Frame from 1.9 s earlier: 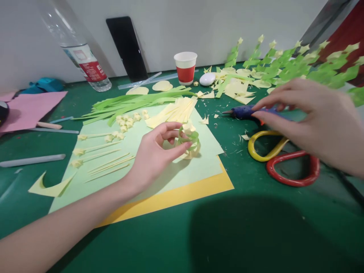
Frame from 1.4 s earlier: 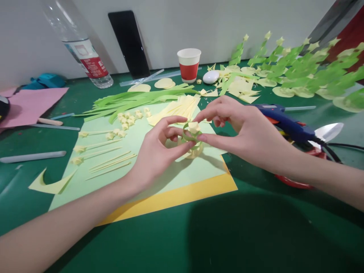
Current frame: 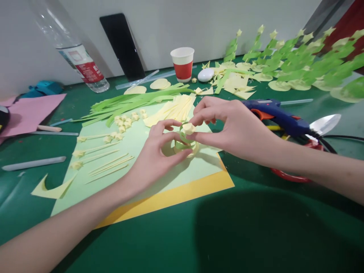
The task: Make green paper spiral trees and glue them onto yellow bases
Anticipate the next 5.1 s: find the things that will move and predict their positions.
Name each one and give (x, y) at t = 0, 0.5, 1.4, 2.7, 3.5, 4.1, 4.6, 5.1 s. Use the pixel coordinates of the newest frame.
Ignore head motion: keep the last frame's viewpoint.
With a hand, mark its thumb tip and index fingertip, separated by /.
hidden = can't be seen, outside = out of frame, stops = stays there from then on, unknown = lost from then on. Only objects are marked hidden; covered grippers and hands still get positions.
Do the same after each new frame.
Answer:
blue hot glue gun: (278, 116) (278, 116) (278, 116) (278, 116) (278, 116) (278, 116) (272, 110) (256, 121)
left hand: (193, 149)/(190, 150) (191, 148)/(190, 150) (191, 149)/(191, 139) (187, 149)/(188, 143) (192, 144)/(190, 146) (190, 144)/(185, 153) (190, 144)/(187, 152) (190, 144)/(188, 148)
right hand: (189, 135)/(188, 137) (189, 136)/(190, 138) (187, 135)/(189, 135) (192, 131)/(192, 138) (194, 131)/(190, 139) (237, 112)/(243, 102) (260, 119)/(280, 121) unknown

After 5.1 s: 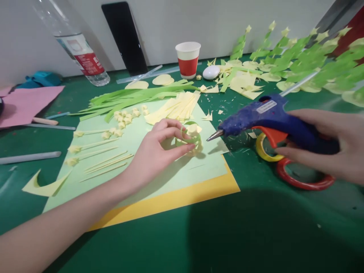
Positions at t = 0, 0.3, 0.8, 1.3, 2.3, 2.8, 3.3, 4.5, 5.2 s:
blue hot glue gun: (267, 122) (255, 130) (251, 129) (250, 129) hidden hidden (284, 95) (307, 109) (307, 109)

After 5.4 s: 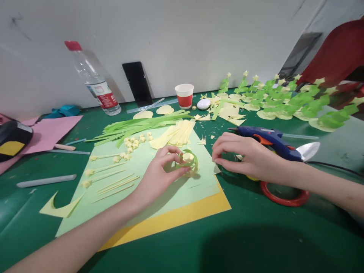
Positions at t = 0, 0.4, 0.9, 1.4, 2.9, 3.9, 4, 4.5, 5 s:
left hand: (190, 166)/(188, 170) (190, 166)/(187, 170) (191, 165)/(188, 172) (192, 164)/(189, 170) (191, 164)/(190, 169) (178, 160)/(183, 150) (175, 161)/(182, 149) (187, 149)/(189, 150) (194, 150)/(192, 156)
right hand: (214, 159)/(217, 166) (239, 131)/(240, 137) (242, 130)/(251, 143) (227, 128)/(263, 132) (190, 157)/(188, 157) (189, 156)/(187, 155) (190, 156)/(187, 155) (188, 156)/(186, 155) (192, 156)/(186, 156)

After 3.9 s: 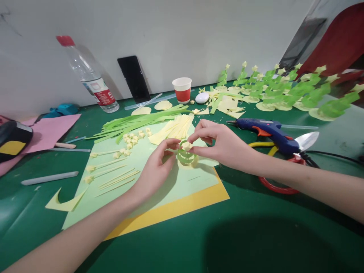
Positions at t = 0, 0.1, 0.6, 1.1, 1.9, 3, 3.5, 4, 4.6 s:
left hand: (177, 154)/(182, 144) (174, 155)/(181, 143) (186, 143)/(188, 144) (192, 144)/(191, 150) (194, 148)/(195, 154) (172, 143)/(175, 144) (172, 144)/(176, 146) (181, 154)/(180, 156) (190, 159)/(187, 160)

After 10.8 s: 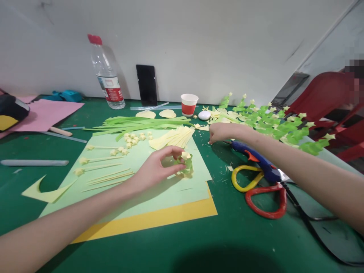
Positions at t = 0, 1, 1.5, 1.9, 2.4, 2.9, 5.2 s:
right hand: (206, 143)/(209, 142) (220, 119)/(223, 119) (210, 144)/(214, 142) unknown

